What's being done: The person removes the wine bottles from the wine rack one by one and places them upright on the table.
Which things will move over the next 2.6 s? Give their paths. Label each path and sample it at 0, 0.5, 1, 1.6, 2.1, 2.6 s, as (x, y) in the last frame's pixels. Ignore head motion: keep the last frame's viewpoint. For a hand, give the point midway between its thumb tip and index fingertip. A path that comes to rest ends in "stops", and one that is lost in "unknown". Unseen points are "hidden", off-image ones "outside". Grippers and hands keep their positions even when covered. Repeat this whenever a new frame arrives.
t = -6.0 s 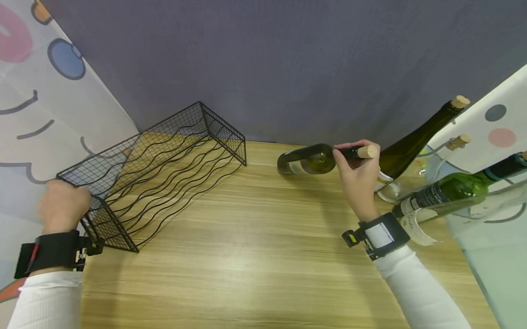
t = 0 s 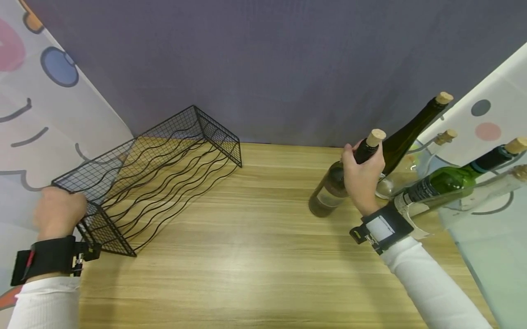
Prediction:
dark wine bottle with cork and white label: (340, 178) (353, 180) (367, 182) (386, 185) (394, 187) (401, 186)
right hand: (357, 145) (375, 146) (394, 148) (417, 148) (431, 149) (443, 146)

